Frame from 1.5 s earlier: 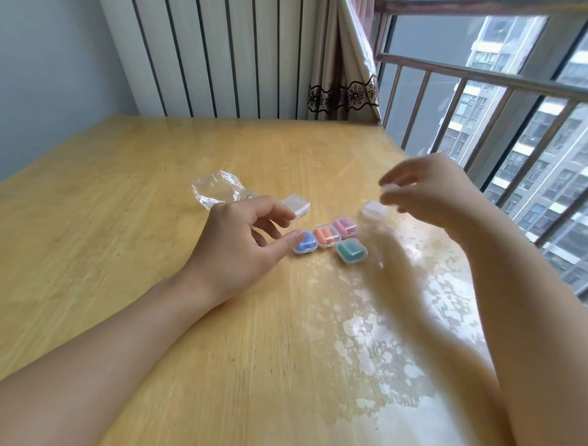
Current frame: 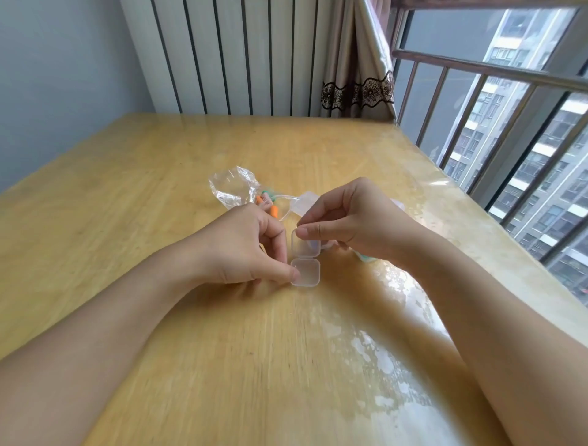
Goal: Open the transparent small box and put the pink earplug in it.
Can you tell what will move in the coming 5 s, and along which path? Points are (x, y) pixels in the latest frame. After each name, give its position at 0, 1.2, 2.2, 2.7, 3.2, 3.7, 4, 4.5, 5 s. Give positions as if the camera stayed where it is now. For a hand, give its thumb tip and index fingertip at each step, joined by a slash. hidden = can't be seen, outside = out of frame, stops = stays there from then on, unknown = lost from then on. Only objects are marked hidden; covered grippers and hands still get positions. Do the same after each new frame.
clear plastic bag of earplugs: (241, 189) (266, 195) (268, 193) (268, 195) (265, 196) (265, 196) stops
pale pink earplug: hidden hidden hidden hidden hidden (305, 176) (293, 215) (291, 230) (290, 244)
left hand: (300, 279)/(282, 271) (274, 207)/(263, 219) (276, 195)/(271, 202) (269, 200)/(271, 203) (277, 207)/(276, 205) (274, 203)/(270, 200) (280, 206)/(274, 193) (302, 248)/(305, 232) (295, 264)/(301, 245)
right hand: (302, 235)/(306, 234) (288, 209)/(286, 225) (289, 214)/(290, 208) (287, 213)/(291, 212) (286, 213)/(290, 208) (308, 177)/(307, 180) (302, 217)/(296, 218) (299, 240)/(305, 236) (315, 255)/(309, 245)

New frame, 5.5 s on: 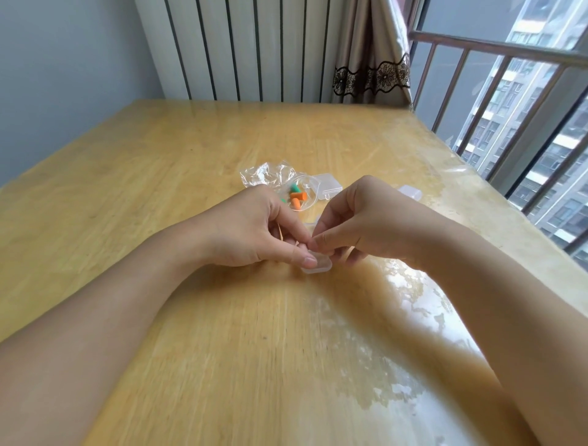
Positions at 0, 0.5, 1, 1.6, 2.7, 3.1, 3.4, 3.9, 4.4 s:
small clear rounded box: (317, 261) (315, 257) (315, 248) (315, 243) (309, 207) (315, 196) (316, 200) (317, 213) (404, 196)
pale pink earplug: (302, 247) (302, 253) (305, 248) (308, 250) (303, 210) hidden hidden hidden hidden
pale pink earplug: (318, 238) (312, 250) (316, 250) (320, 251) (315, 209) hidden hidden hidden hidden
left hand: (316, 264)/(319, 252) (313, 286)/(320, 259) (318, 270)/(322, 247) (317, 275)/(321, 240) (318, 229)/(305, 199) (321, 198)/(315, 192) (317, 197)/(312, 198) (328, 230)/(316, 201) (325, 209)/(315, 189)
right hand: (316, 249)/(320, 247) (305, 245)/(323, 249) (308, 242)/(317, 241) (323, 232)/(341, 212) (322, 220)/(310, 197) (315, 208)/(316, 197) (311, 208)/(317, 199) (319, 219)/(328, 208) (401, 198)/(410, 189)

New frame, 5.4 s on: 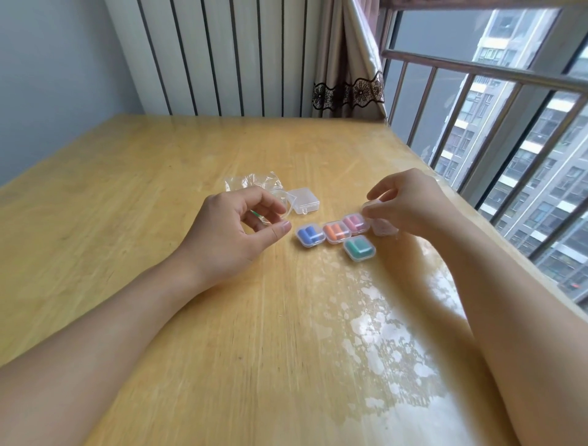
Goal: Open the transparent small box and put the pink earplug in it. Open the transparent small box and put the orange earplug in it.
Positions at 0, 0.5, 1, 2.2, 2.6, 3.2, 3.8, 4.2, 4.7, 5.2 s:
small clear rounded box: (371, 206) (293, 194) (288, 204) (288, 219) (280, 204) (288, 216) (290, 206) (294, 249) (287, 257) (282, 259)
left hand: (288, 224)/(285, 213) (304, 226)/(291, 188) (301, 216)/(294, 194) (298, 229)/(294, 204) (294, 212)/(290, 184) (297, 225)/(296, 201) (281, 207)/(286, 195) (290, 247)/(281, 253) (285, 254)/(268, 268) (239, 206)/(254, 183)
right hand: (366, 210)/(369, 200) (304, 193)/(293, 184) (299, 194)/(288, 212) (289, 219)/(281, 225) (292, 237)/(282, 174) (292, 209)/(290, 208) (302, 210)/(298, 199) (301, 234)/(293, 225) (295, 219)/(294, 229) (277, 213)/(265, 217)

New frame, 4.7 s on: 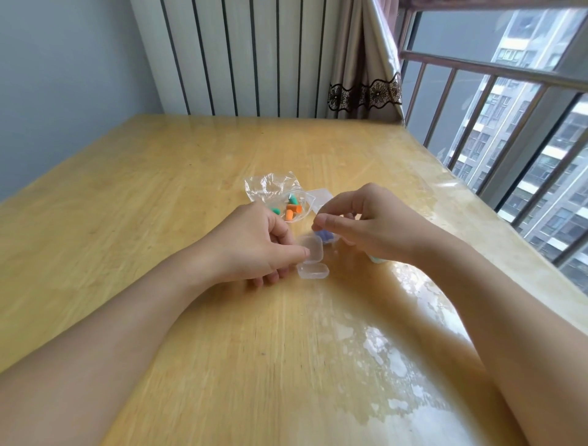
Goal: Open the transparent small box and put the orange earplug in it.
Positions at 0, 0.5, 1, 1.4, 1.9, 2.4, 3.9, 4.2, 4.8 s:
clear plastic bag of earplugs: (277, 196) (277, 194) (275, 194) (281, 194) (297, 211) (285, 200) (283, 195) stops
orange earplug: (294, 208) hidden hidden hidden (320, 192) (317, 208) (297, 245) (298, 265) (301, 277)
orange earplug: (289, 215) hidden hidden hidden (327, 207) (329, 223) (317, 255) (313, 266) (313, 272)
left hand: (306, 254)/(289, 267) (259, 205)/(274, 183) (270, 216)/(293, 209) (274, 218)/(292, 207) (285, 187)/(288, 177) (296, 227)/(290, 194) (302, 258)/(293, 239) (306, 264)/(301, 251) (306, 271)/(303, 261)
right hand: (316, 219)/(315, 229) (298, 213)/(285, 217) (292, 213)/(291, 217) (303, 221)/(304, 225) (327, 206)/(317, 193) (328, 216)/(315, 208) (314, 272)/(318, 251) (307, 282)/(307, 265) (307, 282)/(308, 258)

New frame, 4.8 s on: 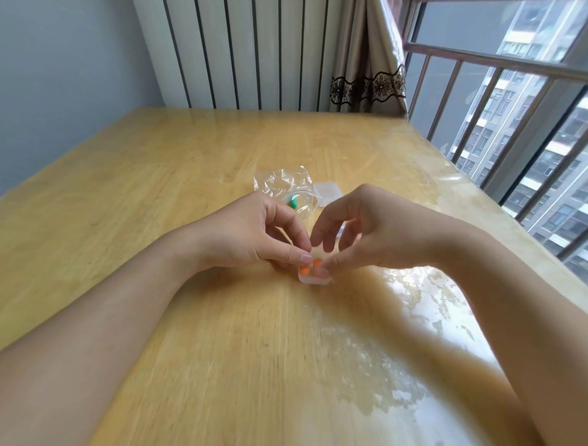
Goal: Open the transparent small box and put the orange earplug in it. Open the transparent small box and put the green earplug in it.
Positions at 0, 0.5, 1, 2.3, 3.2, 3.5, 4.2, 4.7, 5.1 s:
small clear rounded box: (314, 269) (316, 257) (319, 249) (315, 244) (316, 236) (318, 245) (381, 185) hidden hidden
clear plastic bag of earplugs: (287, 189) (287, 189) (287, 189) (287, 189) (287, 189) (287, 189) (287, 189) (284, 185) (292, 203)
orange earplug: (304, 269) (310, 255) (312, 246) (309, 243) (309, 240) (310, 244) (376, 185) hidden hidden
orange earplug: (317, 264) (321, 250) (322, 248) (319, 245) (319, 242) (321, 244) (385, 186) hidden hidden
left hand: (309, 264)/(307, 254) (311, 281)/(315, 246) (321, 267)/(325, 240) (318, 262)/(322, 223) (318, 258)/(309, 205) (317, 258)/(311, 241) (282, 193)/(277, 174) (279, 202)/(282, 197) (301, 217)/(283, 211)
right hand: (311, 274)/(311, 250) (314, 265)/(319, 255) (321, 238)/(317, 246) (316, 234)/(324, 234) (328, 236)/(323, 224) (315, 243)/(317, 238) (369, 194)/(385, 185) (328, 200)/(326, 180) (324, 201)/(328, 189)

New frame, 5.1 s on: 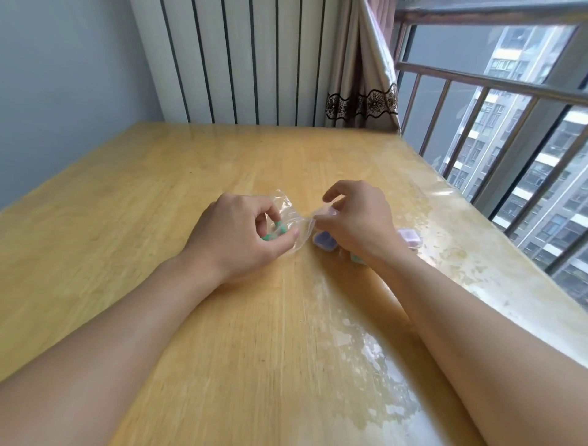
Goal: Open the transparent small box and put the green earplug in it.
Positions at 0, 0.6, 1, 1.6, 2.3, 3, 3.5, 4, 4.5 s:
larger clear square box: (325, 213) (292, 198) (291, 201) (295, 208) (299, 201) (308, 221) (314, 211) (325, 244) (317, 264)
clear plastic bag of earplugs: (288, 223) hidden hidden hidden hidden hidden hidden (266, 199) (266, 199)
left hand: (297, 232)/(280, 226) (301, 206)/(302, 205) (306, 194)/(307, 196) (301, 215)/(308, 200) (318, 212)/(303, 172) (301, 215)/(307, 188) (313, 220)/(309, 183) (322, 250)/(312, 244) (262, 191)/(265, 190)
right hand: (319, 216)/(323, 204) (307, 196)/(302, 203) (308, 220)/(305, 201) (304, 231)/(313, 218) (309, 207)/(313, 209) (331, 216)/(310, 204) (328, 190)/(328, 177) (325, 218)/(330, 215) (329, 204)/(326, 198)

